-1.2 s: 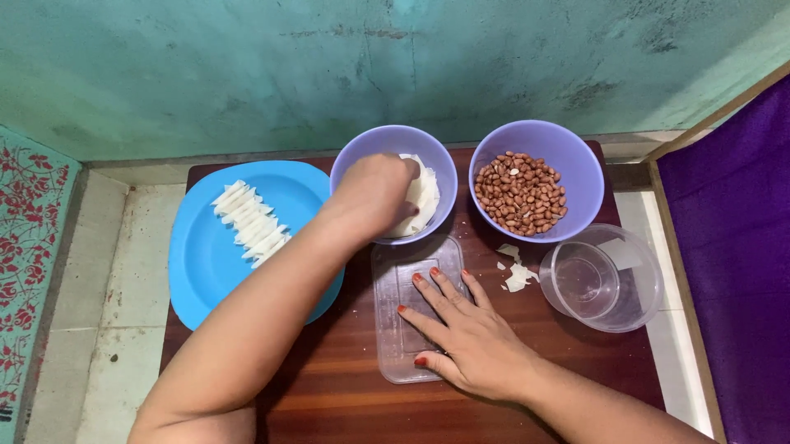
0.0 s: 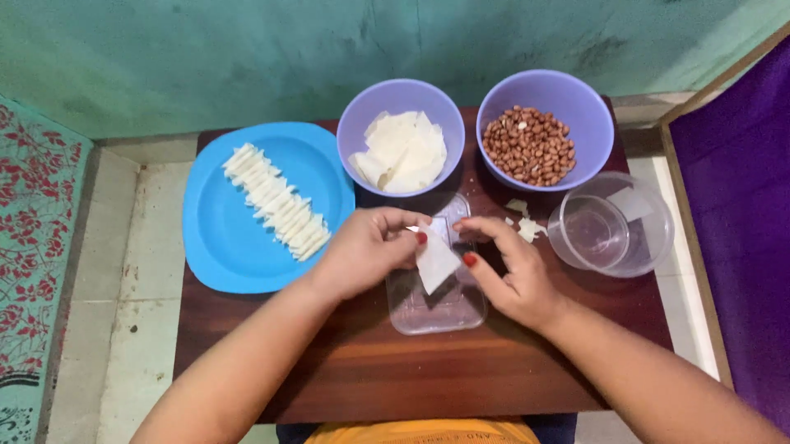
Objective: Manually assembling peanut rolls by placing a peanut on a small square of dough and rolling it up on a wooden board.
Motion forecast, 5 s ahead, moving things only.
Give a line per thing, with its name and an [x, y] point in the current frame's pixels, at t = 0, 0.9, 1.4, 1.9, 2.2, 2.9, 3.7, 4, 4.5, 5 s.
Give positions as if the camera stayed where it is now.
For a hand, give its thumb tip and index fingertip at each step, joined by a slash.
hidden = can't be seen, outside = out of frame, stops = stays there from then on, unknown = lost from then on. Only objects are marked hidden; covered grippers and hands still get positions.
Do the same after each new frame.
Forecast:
small white dough sheet: [434, 260] [422, 267] [423, 280] [427, 272] [422, 256] stops
left hand: [417, 239]/[426, 223] [407, 309]/[407, 284] [418, 323]/[415, 277] [423, 324]/[414, 276] [424, 331]/[421, 280] [431, 358]/[437, 304] [420, 321]/[427, 283] stops
right hand: [460, 258]/[459, 217] [452, 262]/[439, 249] [464, 273]/[442, 259] [461, 283]/[446, 277] [463, 266]/[438, 241] [471, 270]/[438, 242] [533, 258]/[508, 221] [603, 162]/[586, 138] [540, 183]/[530, 151] [558, 116]/[537, 103]

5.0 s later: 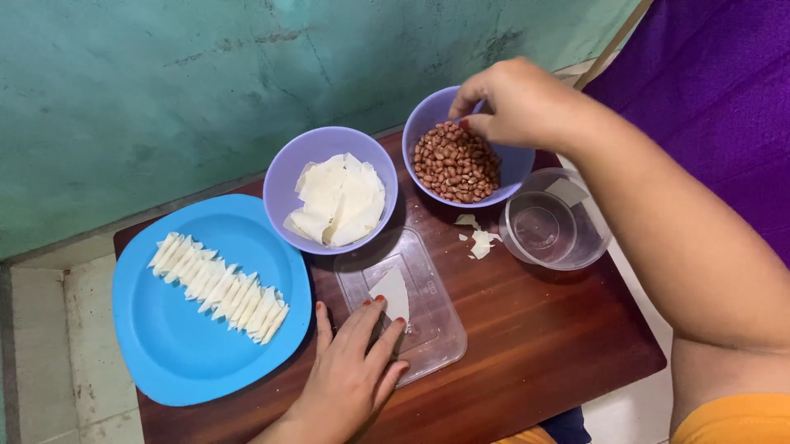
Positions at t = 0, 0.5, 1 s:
right hand: [482, 122]/[458, 114] [456, 145]/[440, 134] [456, 146]/[440, 136]

